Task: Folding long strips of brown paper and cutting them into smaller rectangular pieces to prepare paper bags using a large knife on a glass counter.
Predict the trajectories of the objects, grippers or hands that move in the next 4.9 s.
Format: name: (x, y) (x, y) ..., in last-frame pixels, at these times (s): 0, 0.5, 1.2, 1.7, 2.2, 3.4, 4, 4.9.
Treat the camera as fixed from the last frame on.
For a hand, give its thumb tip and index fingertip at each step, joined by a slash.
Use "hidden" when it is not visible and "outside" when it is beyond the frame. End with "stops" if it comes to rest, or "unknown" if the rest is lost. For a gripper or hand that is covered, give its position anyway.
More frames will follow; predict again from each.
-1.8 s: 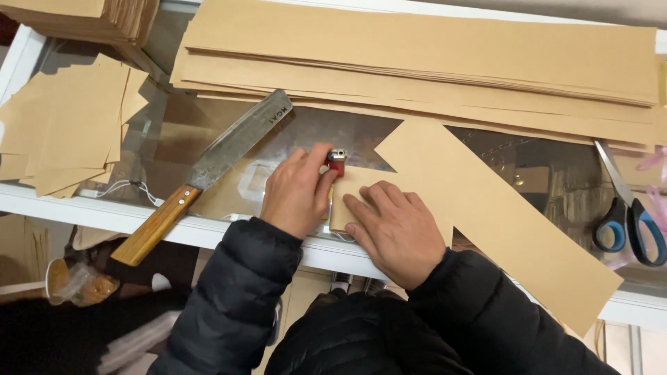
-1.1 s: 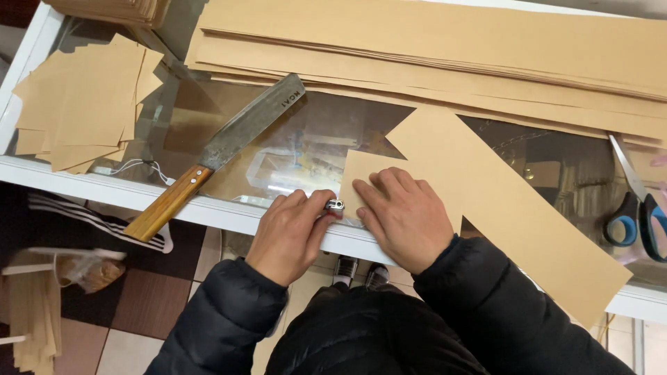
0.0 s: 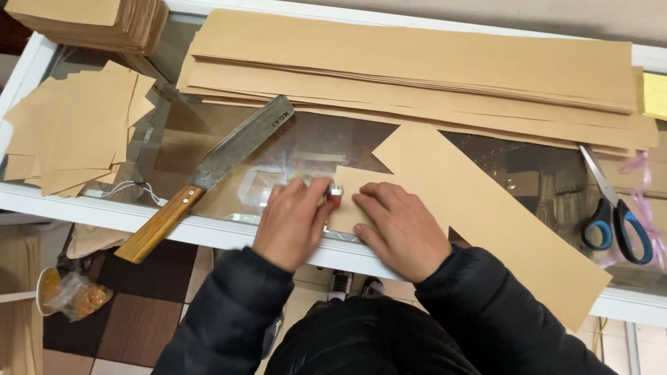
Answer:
red lighter: (333, 196) (291, 203) (269, 212) stops
large knife with wooden handle: (210, 174) (210, 174) (210, 174) (210, 174) (213, 176) (253, 211) (303, 198) (276, 212)
folded brown paper piece: (388, 203) (383, 206) (375, 213) (338, 250) (366, 207) (427, 192) (387, 205) (427, 208)
left hand: (331, 208)/(333, 190) (296, 219)/(287, 173) (336, 205)/(338, 196) (294, 213)/(301, 209) (218, 204)/(192, 173) (243, 241)/(222, 211) (299, 226)/(279, 196) (272, 238)/(250, 203)
right hand: (358, 227)/(355, 200) (382, 226)/(395, 165) (386, 209)/(397, 196) (353, 252)/(356, 256) (364, 219)/(372, 224) (436, 198)/(425, 197) (384, 216)/(393, 219) (434, 217)/(429, 219)

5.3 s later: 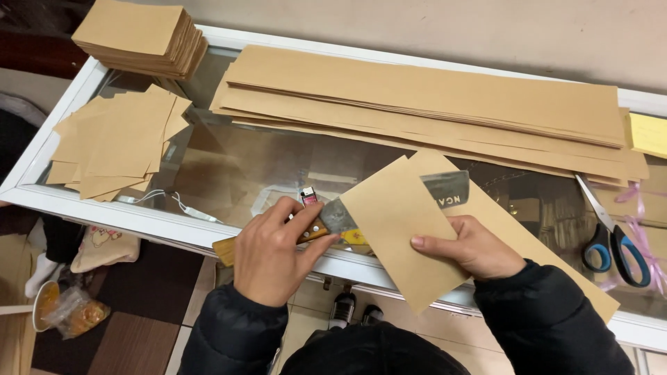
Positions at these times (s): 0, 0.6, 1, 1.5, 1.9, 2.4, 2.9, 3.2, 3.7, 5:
large knife with wooden handle: (341, 216) (302, 223) (330, 219) (302, 218) (328, 217) (319, 223) (267, 193) (257, 188) (257, 182) (257, 182)
folded brown paper piece: (407, 233) (427, 233) (406, 242) (420, 239) (406, 250) (409, 253) (412, 258) (402, 227) (375, 201) (145, 161)
long brown paper strip: (505, 231) (505, 231) (505, 231) (505, 231) (505, 231) (505, 231) (505, 231) (505, 231) (505, 231) (461, 224)
left hand: (336, 238)/(316, 207) (298, 248)/(278, 214) (325, 239)/(312, 204) (298, 243)/(281, 208) (319, 242)/(309, 199) (312, 247)/(298, 210) (261, 222)/(243, 198) (261, 209)/(238, 193) (308, 223)/(279, 177) (266, 201)/(259, 182)
right hand: (415, 241)/(405, 239) (433, 242)/(426, 243) (411, 248)/(402, 247) (425, 245)/(417, 246) (412, 257)/(400, 252) (416, 261)/(403, 254) (407, 266)/(416, 269) (401, 227)/(407, 245) (386, 208)/(364, 212) (447, 203)/(464, 191)

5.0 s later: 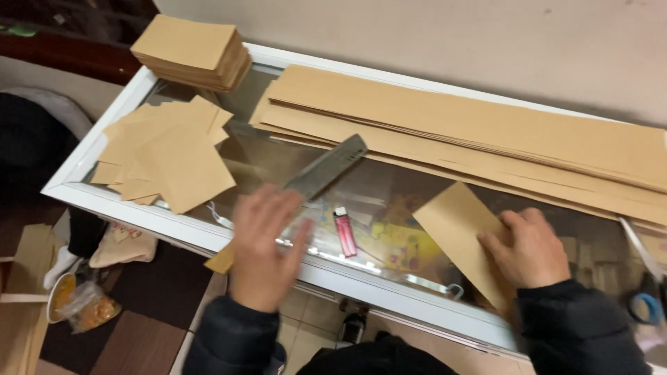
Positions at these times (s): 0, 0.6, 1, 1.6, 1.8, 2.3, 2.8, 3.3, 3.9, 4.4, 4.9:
long brown paper strip: (498, 260) (469, 268) (459, 236) (470, 246) (473, 248) (478, 249) (472, 252) (472, 253) (471, 255) (474, 248) (466, 251)
left hand: (310, 222)/(303, 201) (373, 224)/(372, 231) (348, 210)/(348, 214) (476, 283)/(488, 247) (489, 293)/(489, 254) (433, 266)/(428, 223) (421, 260)/(421, 228) (419, 261)/(421, 229) (418, 261)/(421, 230) (420, 261)/(421, 229) (364, 240)/(339, 207)
right hand: (481, 237)/(498, 226) (504, 292)/(500, 286) (532, 281)/(526, 279) (502, 264)/(495, 275) (504, 259)/(499, 273) (497, 266)/(511, 283) (501, 272)/(500, 282) (501, 270)/(498, 281) (503, 272)/(503, 282) (426, 248)/(425, 225) (416, 253)/(416, 233)

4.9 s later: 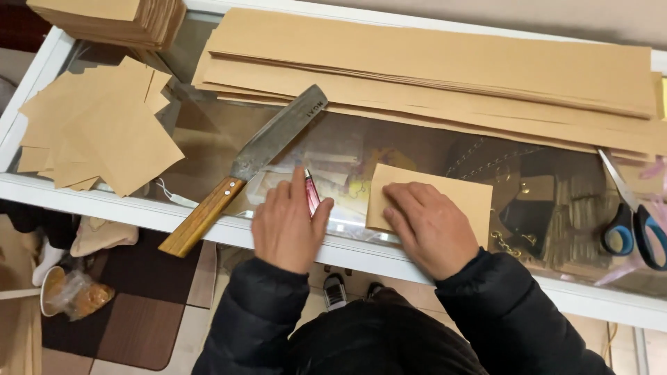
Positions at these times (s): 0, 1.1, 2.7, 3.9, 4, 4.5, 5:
red lighter: (312, 194) (377, 147) (318, 185) (317, 215) stops
long brown paper strip: (430, 206) (433, 208) (416, 202) (430, 208) (433, 210) (402, 254) (384, 229)
left hand: (330, 204)/(300, 171) (375, 158)/(367, 150) (321, 189)/(316, 160) (305, 235)/(293, 201) (306, 238)/(294, 201) (334, 239)/(314, 196) (338, 193)/(340, 199)
right hand: (386, 211)/(385, 189) (376, 215)/(379, 199) (424, 203)/(426, 173) (443, 191)/(465, 194) (448, 194)/(456, 193) (427, 245)/(425, 231) (389, 242)/(383, 240)

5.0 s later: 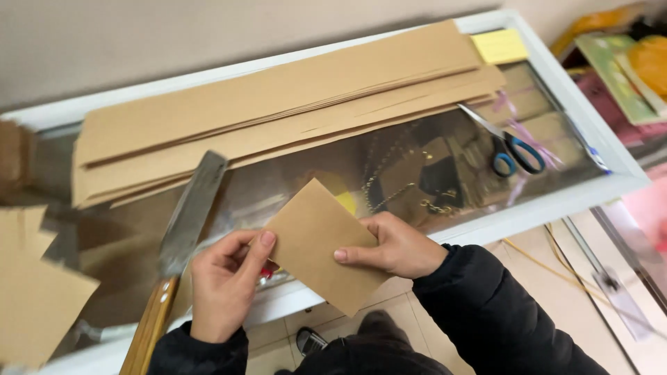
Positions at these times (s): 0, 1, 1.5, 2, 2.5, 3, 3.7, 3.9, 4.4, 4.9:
large knife with wooden handle: (174, 260) hidden hidden hidden (258, 240) (253, 240) (257, 239) (286, 229) (314, 219) (272, 247)
long brown paper strip: (328, 247) (401, 160) (383, 172) (444, 206) (430, 197) (426, 190) (426, 191) (411, 197) (398, 214) (418, 209)
right hand: (337, 256)/(334, 256) (425, 203)/(405, 198) (407, 217)/(389, 209) (442, 211)/(436, 215) (436, 197)/(427, 208) (431, 191)/(419, 200) (431, 192)/(420, 203) (417, 202)/(411, 209) (404, 218)/(398, 227) (421, 213)/(412, 220)

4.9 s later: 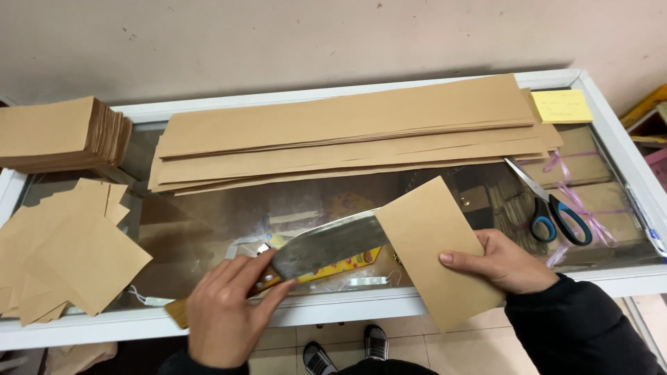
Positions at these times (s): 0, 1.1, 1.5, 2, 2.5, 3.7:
large knife with wooden handle: (297, 258) (346, 251) (295, 262) (346, 258) (301, 260) (244, 250)
long brown paper strip: (441, 253) (416, 271) (443, 273) (417, 286) (439, 284) (400, 270)
left hand: (298, 282)/(275, 253) (342, 272)/(322, 243) (295, 286)/(275, 253) (343, 282)/(321, 247) (300, 286)/(282, 250) (256, 267)/(231, 244)
right hand: (443, 259)/(434, 263) (422, 277)/(411, 277) (447, 278)/(436, 278) (421, 293)/(414, 294) (441, 291)/(434, 294) (409, 277)/(401, 288)

